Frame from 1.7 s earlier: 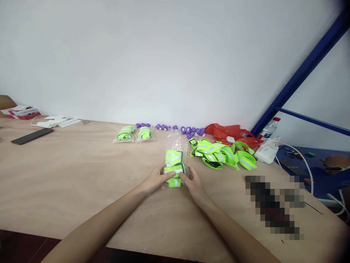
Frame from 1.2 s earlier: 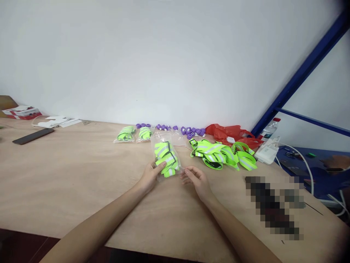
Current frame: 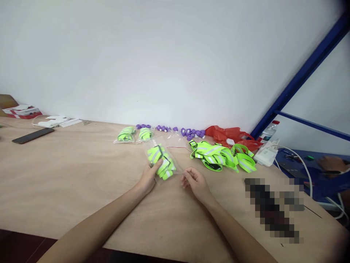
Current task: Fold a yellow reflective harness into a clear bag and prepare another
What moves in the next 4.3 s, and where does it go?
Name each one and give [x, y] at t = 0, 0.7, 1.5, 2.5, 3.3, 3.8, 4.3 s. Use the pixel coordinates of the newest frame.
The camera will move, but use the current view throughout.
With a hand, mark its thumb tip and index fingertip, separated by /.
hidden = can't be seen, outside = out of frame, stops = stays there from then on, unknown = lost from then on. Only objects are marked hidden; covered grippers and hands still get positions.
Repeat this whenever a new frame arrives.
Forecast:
clear bag with folded yellow harness: [161, 161] [176, 183] [176, 199] [177, 200] [177, 199] [177, 201] [176, 206]
left hand: [162, 159]/[163, 157] [177, 178]/[179, 171] [176, 174]/[179, 173] [171, 166]/[172, 176] [171, 167]/[172, 176] [171, 167]/[172, 177] [176, 174]/[171, 178]
right hand: [183, 171]/[184, 176] [182, 175]/[179, 167] [181, 174]/[176, 169] [188, 167]/[182, 171] [187, 168]/[186, 175] [186, 169]/[186, 176] [183, 171]/[183, 178]

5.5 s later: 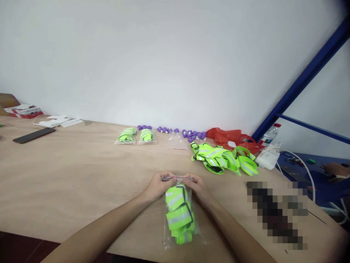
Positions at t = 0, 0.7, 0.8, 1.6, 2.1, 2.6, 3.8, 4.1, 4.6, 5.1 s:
clear bag with folded yellow harness: [179, 213] [179, 214] [179, 214] [179, 215] [179, 215] [180, 218] [178, 214] [179, 208] [176, 201] [179, 197]
left hand: [180, 180]/[175, 182] [180, 179]/[177, 183] [180, 179]/[178, 183] [180, 180]/[176, 184] [180, 180]/[176, 185] [182, 185]/[178, 186] [178, 179]/[175, 183] [175, 173]/[173, 179] [171, 169]/[166, 176] [167, 164]/[164, 170]
right hand: [182, 179]/[182, 182] [181, 177]/[182, 183] [181, 178]/[181, 183] [181, 180]/[180, 184] [180, 181]/[180, 185] [178, 184]/[180, 189] [181, 179]/[183, 186] [182, 177]/[181, 181] [189, 171]/[189, 176] [193, 169]/[193, 173]

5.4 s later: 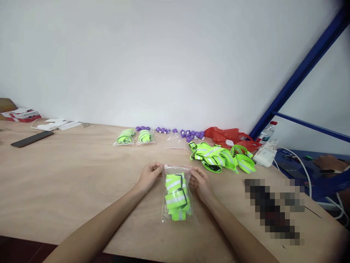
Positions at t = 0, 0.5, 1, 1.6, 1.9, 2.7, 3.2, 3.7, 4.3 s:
clear bag with folded yellow harness: [177, 195] [177, 198] [175, 202] [174, 209] [174, 210] [175, 215] [175, 210] [175, 212] [163, 139]
left hand: [166, 165]/[164, 170] [169, 169]/[168, 174] [171, 171]/[167, 175] [175, 178]/[172, 181] [176, 179]/[173, 181] [178, 181]/[175, 184] [174, 178]/[171, 181] [175, 179]/[173, 182] [161, 158]/[161, 156]
right hand: [190, 169]/[192, 173] [188, 170]/[190, 173] [184, 173]/[184, 177] [180, 177]/[181, 181] [179, 178]/[178, 182] [176, 181]/[178, 185] [179, 178]/[179, 181] [177, 182]/[179, 186] [167, 143]/[165, 145]

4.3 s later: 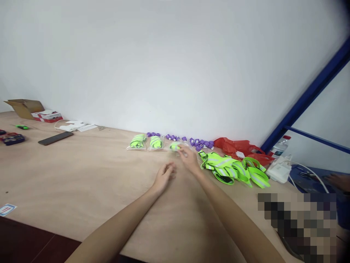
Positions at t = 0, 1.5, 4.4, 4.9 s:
clear bag with folded yellow harness: [176, 147] [168, 143] stops
yellow reflective harness with black buckles: [220, 167] [218, 167] [180, 191] [182, 189]
left hand: [174, 165]/[173, 163] [180, 173]/[182, 176] [182, 187]/[183, 185] [177, 179]/[175, 180]
right hand: [180, 151]/[178, 152] [207, 164]/[208, 155] [208, 176]/[212, 188] [204, 179]/[209, 189]

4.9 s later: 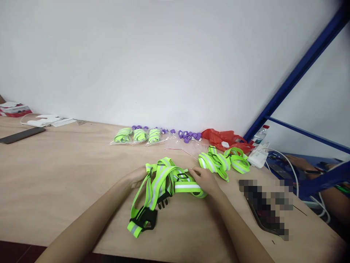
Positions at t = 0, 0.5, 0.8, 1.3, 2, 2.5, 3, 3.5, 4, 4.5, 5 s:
yellow reflective harness with black buckles: [165, 181] [165, 179] [169, 180] [171, 183] [175, 168] [174, 169] [169, 169] [168, 171] [172, 172] [175, 169] [182, 159]
left hand: [161, 172]/[160, 173] [155, 157]/[154, 159] [165, 176]/[163, 173] [171, 181]/[164, 185] [150, 165]/[161, 161] [153, 159]/[156, 162] [148, 150]/[150, 155] [144, 151]/[149, 159] [147, 153]/[154, 160] [138, 147]/[146, 156] [120, 141]/[129, 146]
right hand: [189, 169]/[193, 179] [193, 167]/[196, 177] [193, 166]/[196, 176] [182, 180]/[182, 178] [204, 163]/[200, 163] [209, 162]/[206, 156] [192, 168]/[190, 160] [181, 180]/[179, 183] [172, 197]/[160, 189] [199, 165]/[201, 166] [250, 156]/[256, 156]

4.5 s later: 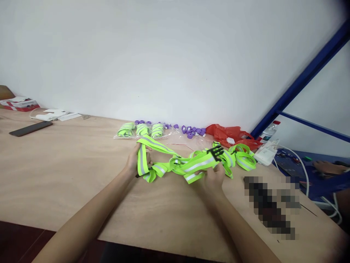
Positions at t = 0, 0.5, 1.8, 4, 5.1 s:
yellow reflective harness with black buckles: [178, 164] [185, 154] [174, 182] [141, 171] [157, 188]
left hand: [141, 141]/[149, 150] [123, 135]/[132, 140] [169, 186]/[179, 161] [7, 121]/[37, 125] [82, 195]/[96, 195]
right hand: [202, 161]/[205, 162] [259, 152]/[265, 153] [188, 168]/[184, 161] [225, 201]/[217, 190] [165, 181]/[160, 169]

